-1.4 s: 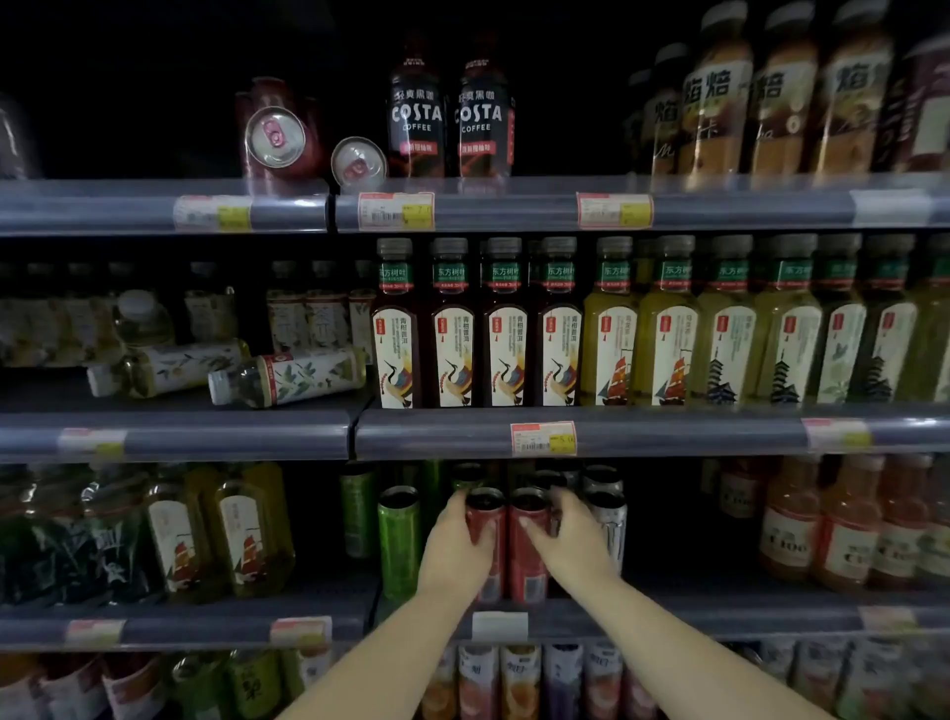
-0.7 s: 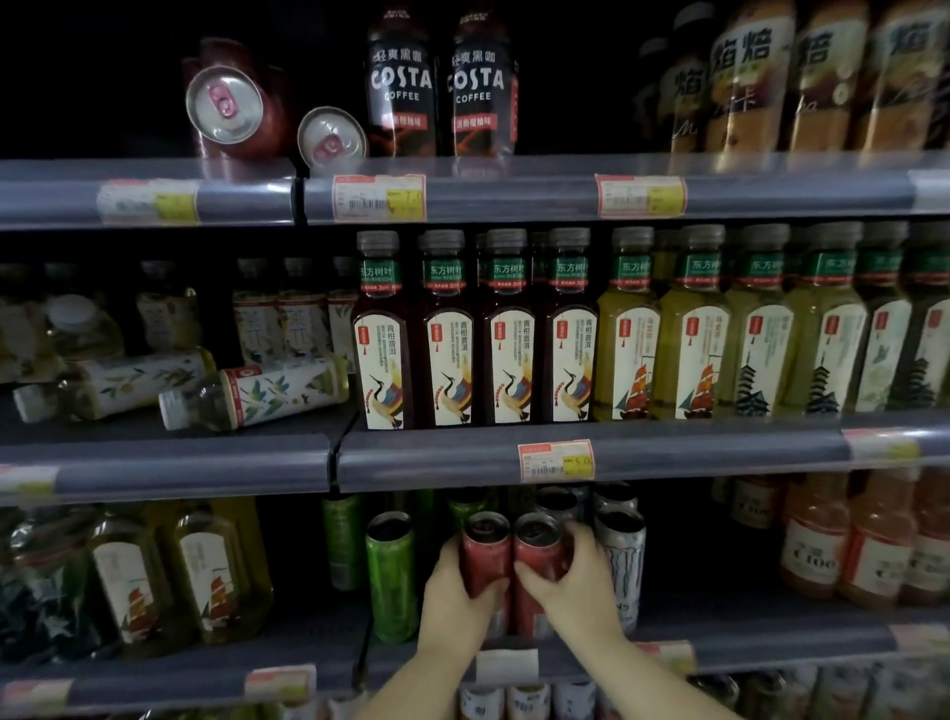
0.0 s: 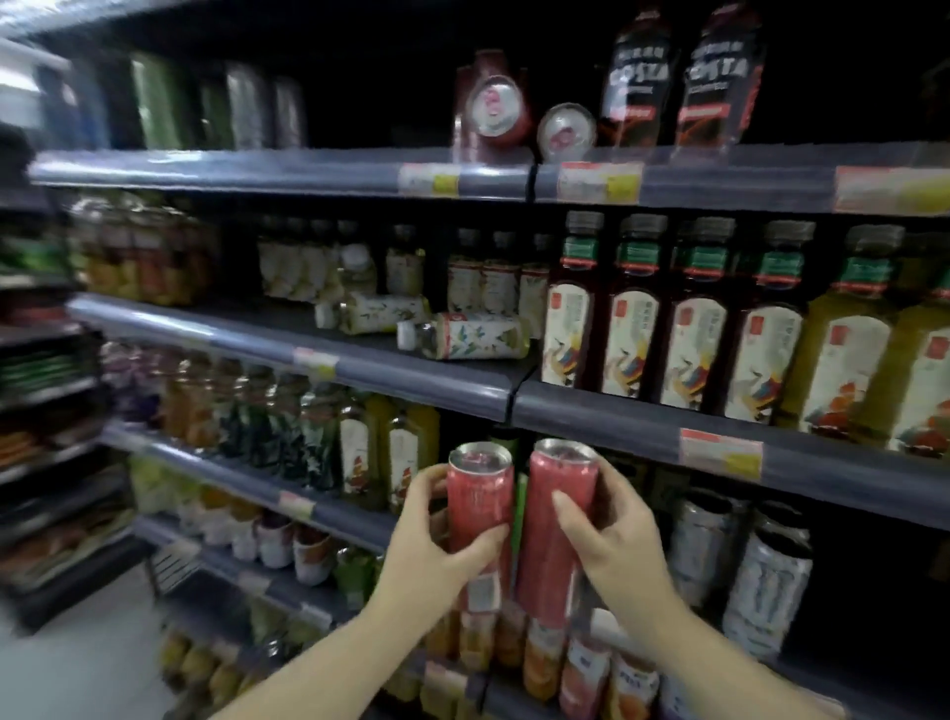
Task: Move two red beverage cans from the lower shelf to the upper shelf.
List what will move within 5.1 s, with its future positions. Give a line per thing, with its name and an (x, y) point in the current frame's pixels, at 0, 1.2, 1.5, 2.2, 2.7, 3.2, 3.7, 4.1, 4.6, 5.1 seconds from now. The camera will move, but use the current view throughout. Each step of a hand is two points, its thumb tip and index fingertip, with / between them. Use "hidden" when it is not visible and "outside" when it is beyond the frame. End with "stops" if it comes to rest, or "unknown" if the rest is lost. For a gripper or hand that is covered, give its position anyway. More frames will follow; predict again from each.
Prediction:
red Monster can: (479, 524) (323, 70) (340, 49) (385, 98) (379, 99) (398, 95) (419, 93) (423, 92) (414, 87) (414, 87)
red Monster can: (557, 530) (363, 70) (373, 48) (413, 91) (423, 93) (435, 89) (462, 87) stops
left hand: (507, 532)/(474, 473) (327, 41)/(313, 16) (345, 22)/outside (392, 89)/(401, 88) (380, 102)/(400, 109) (402, 117)/(414, 105) (430, 110)/(440, 103) (433, 109)/(430, 84) (381, 73)/(369, 37) (525, 338)/(528, 316)
right hand: (549, 497)/(550, 458) (344, 14)/(353, 32) outside/(366, 2) (374, 46)/(415, 59) (393, 74)/(436, 79) (400, 85)/(445, 65) (444, 84)/(460, 70) (449, 85)/(466, 69) (417, 67)/(477, 4) (555, 314)/(575, 285)

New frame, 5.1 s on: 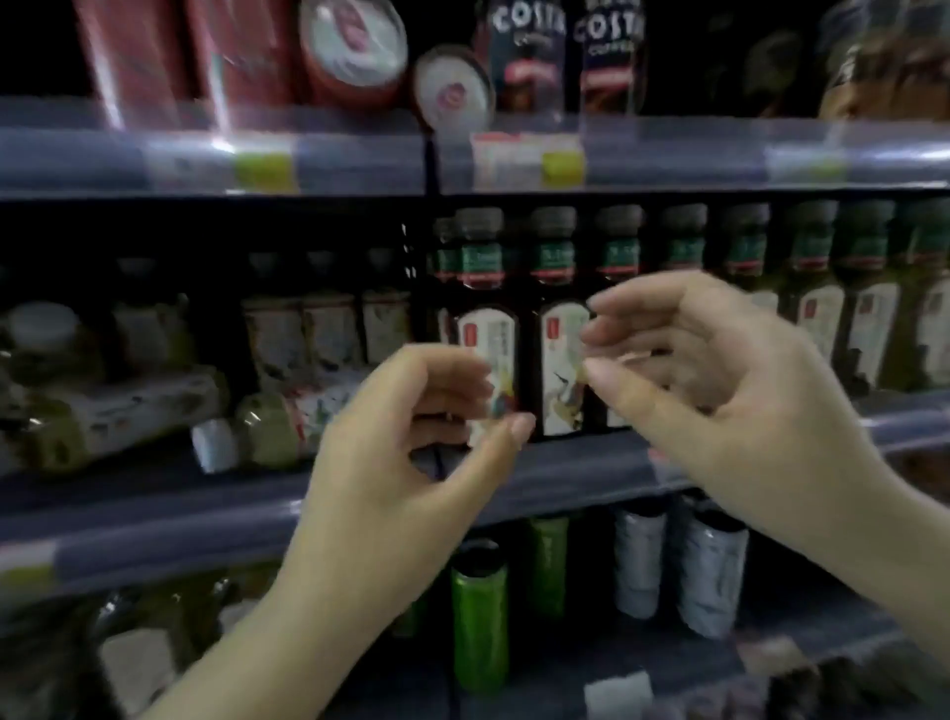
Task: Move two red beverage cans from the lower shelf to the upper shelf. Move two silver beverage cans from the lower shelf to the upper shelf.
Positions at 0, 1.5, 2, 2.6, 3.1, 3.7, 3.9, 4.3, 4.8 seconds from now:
silver Monster Ultra can: (640, 558) (683, 597) outside hidden outside outside outside outside outside
silver Monster Ultra can: (714, 572) (730, 571) (549, 621) outside outside outside outside outside outside
left hand: (532, 418)/(506, 374) (675, 608)/(637, 552) (429, 711)/(375, 602) outside outside outside outside outside outside
right hand: (592, 366)/(584, 308) (711, 606)/(711, 526) (519, 679)/(508, 540) outside outside outside outside outside outside

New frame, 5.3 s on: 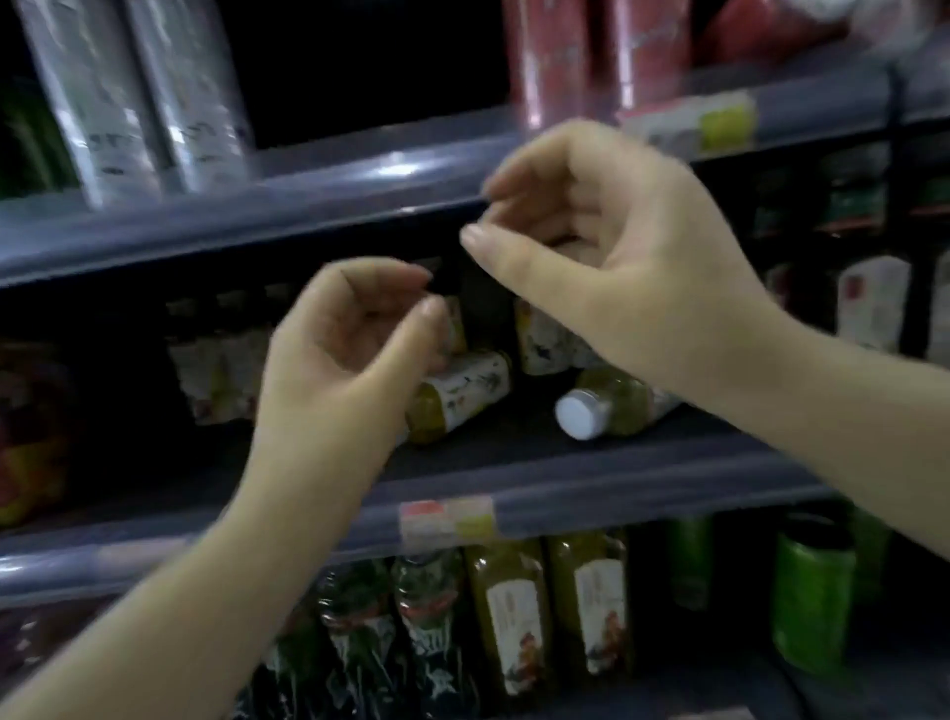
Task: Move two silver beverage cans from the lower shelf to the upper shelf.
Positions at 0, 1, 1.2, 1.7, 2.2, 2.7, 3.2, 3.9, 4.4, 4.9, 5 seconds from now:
silver Monster Ultra can: hidden outside outside outside outside outside (152, 142) outside outside (37, 36) (42, 34)
silver Monster Ultra can: outside outside outside outside outside outside (444, 87) outside (136, 3) (187, 34) (177, 48)
left hand: (441, 314)/(436, 291) outside outside outside/(931, 467) outside (910, 516)/(906, 437) (177, 151)/(73, 83) outside outside outside outside
right hand: (472, 239)/(497, 213) outside outside outside outside outside/(876, 447) (390, 53)/(426, 17) outside outside outside outside

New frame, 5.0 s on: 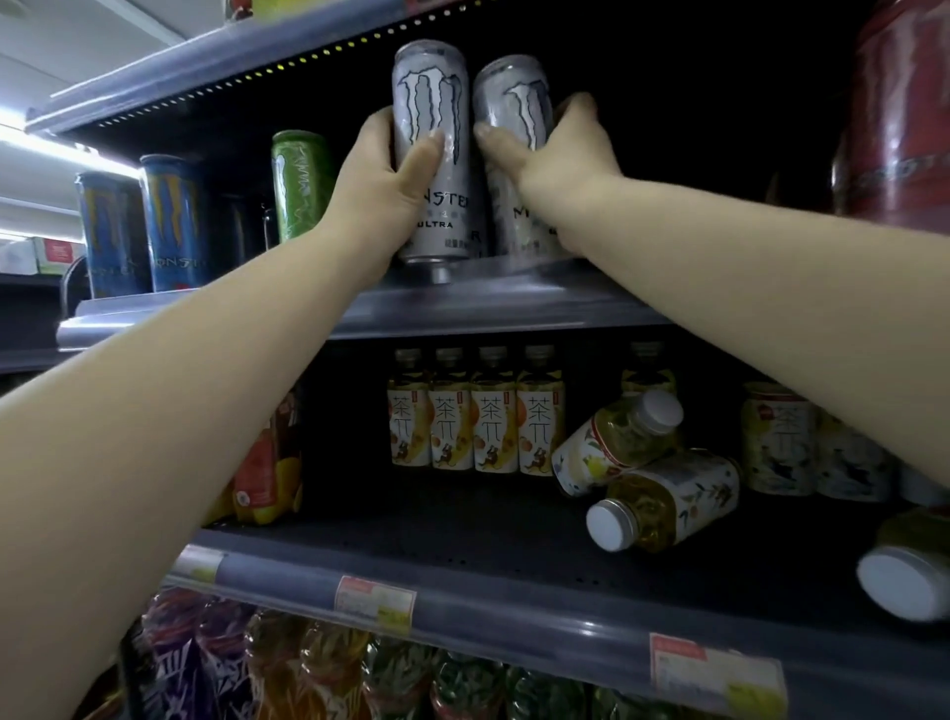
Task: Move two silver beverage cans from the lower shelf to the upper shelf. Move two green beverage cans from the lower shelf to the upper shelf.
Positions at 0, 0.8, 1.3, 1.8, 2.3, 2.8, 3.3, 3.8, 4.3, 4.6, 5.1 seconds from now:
silver Monster Ultra can: (433, 151) (449, 178) (444, 179) (449, 186) (463, 185) (459, 185) (454, 185) (546, 231) hidden hidden hidden
silver Monster Ultra can: (518, 157) (533, 167) (525, 169) (522, 176) (531, 175) (528, 176) (526, 172) (614, 222) hidden hidden hidden
left hand: (445, 125)/(426, 122) (471, 184)/(407, 105) (472, 228)/(399, 114) (466, 233)/(411, 128) (486, 192)/(426, 146) (479, 215)/(440, 168) (481, 208)/(400, 135) (848, 673)/(832, 581) outside outside outside
right hand: (481, 103)/(557, 104) (491, 171)/(563, 137) (492, 196)/(548, 150) (489, 186)/(548, 153) (500, 198)/(550, 158) (490, 198)/(549, 162) (498, 180)/(567, 116) (927, 592)/(881, 465) outside outside unknown

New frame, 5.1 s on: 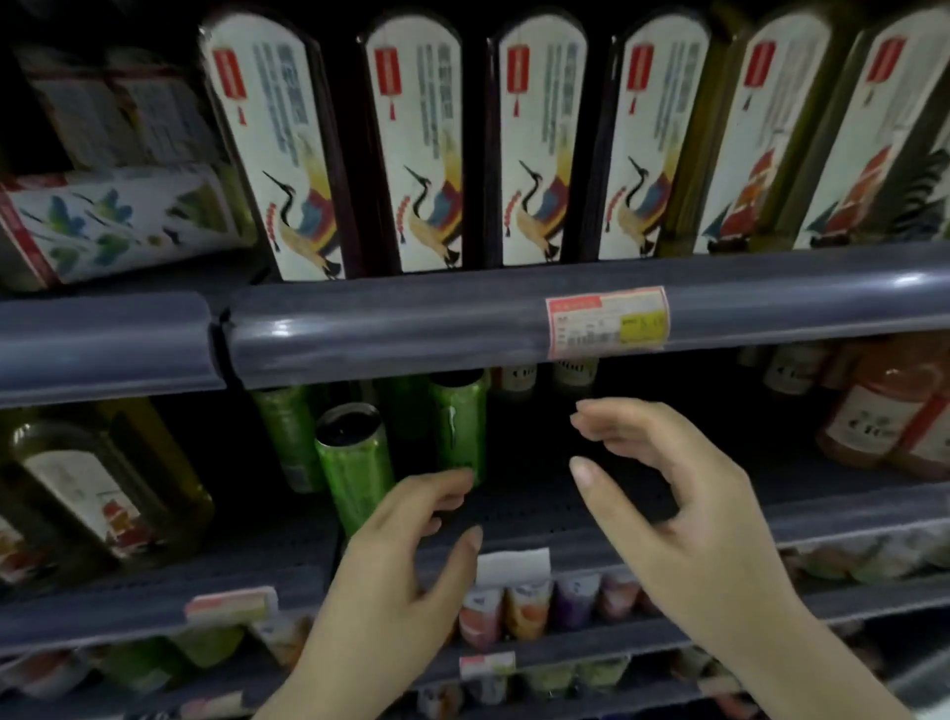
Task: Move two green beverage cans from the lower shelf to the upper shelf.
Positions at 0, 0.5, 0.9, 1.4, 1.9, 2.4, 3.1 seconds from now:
green Monster can: (356, 468) (356, 468) (356, 468) (359, 471) (320, 475) outside outside
green Monster can: (460, 425) (460, 425) (460, 425) (460, 424) (441, 433) (127, 530) outside
left hand: (484, 537)/(489, 470) (548, 545)/(548, 488) (372, 507)/(362, 454) (386, 488)/(331, 426) (363, 487)/(323, 450) outside outside
right hand: (581, 455)/(572, 407) (643, 507)/(627, 452) (508, 474)/(508, 419) (420, 428)/(474, 356) (402, 462)/(429, 393) (28, 621)/(29, 461) unknown

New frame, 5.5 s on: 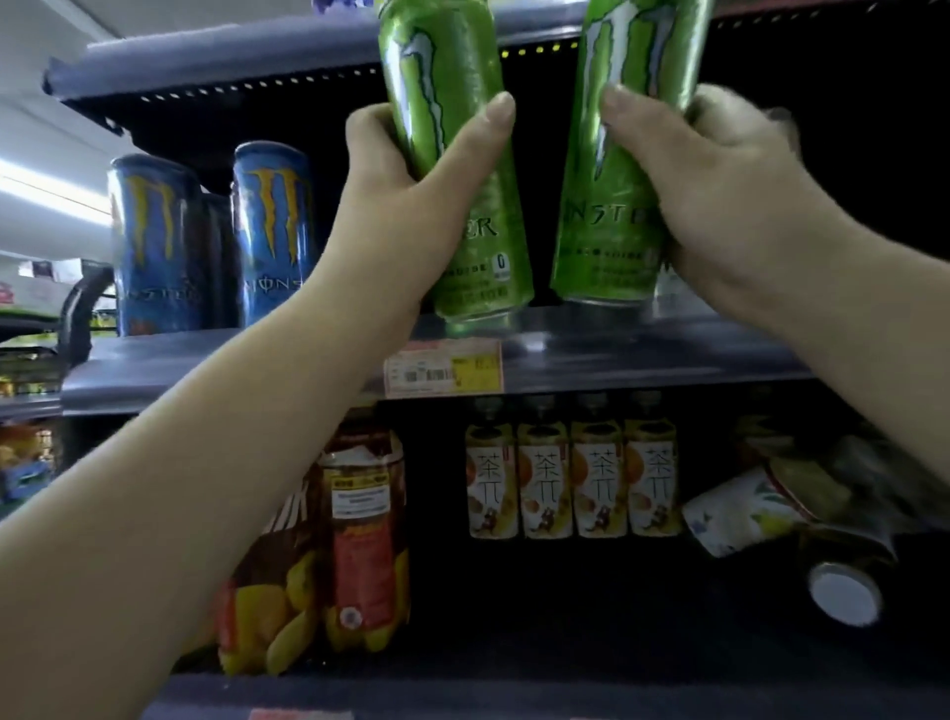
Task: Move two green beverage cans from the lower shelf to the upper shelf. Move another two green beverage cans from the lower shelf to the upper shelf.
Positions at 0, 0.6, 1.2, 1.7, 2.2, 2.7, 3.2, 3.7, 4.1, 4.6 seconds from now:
green Monster can: (457, 156) (522, 167) (470, 221) (461, 222) (440, 227) (446, 228) (472, 249) hidden hidden hidden
green Monster can: (626, 141) (626, 159) (559, 204) (542, 216) (516, 225) (521, 223) (551, 237) hidden hidden hidden
left hand: (507, 105)/(449, 119) (549, 133)/(486, 123) (487, 185)/(472, 193) (492, 208)/(446, 215) (468, 208)/(445, 224) (477, 204)/(420, 212) (605, 382)/(576, 317) outside outside outside
right hand: (600, 86)/(589, 115) (581, 133)/(621, 120) (515, 171)/(547, 192) (513, 238)/(510, 234) (484, 251)/(495, 231) (481, 235)/(510, 230) (701, 345)/(686, 294) outside outside outside

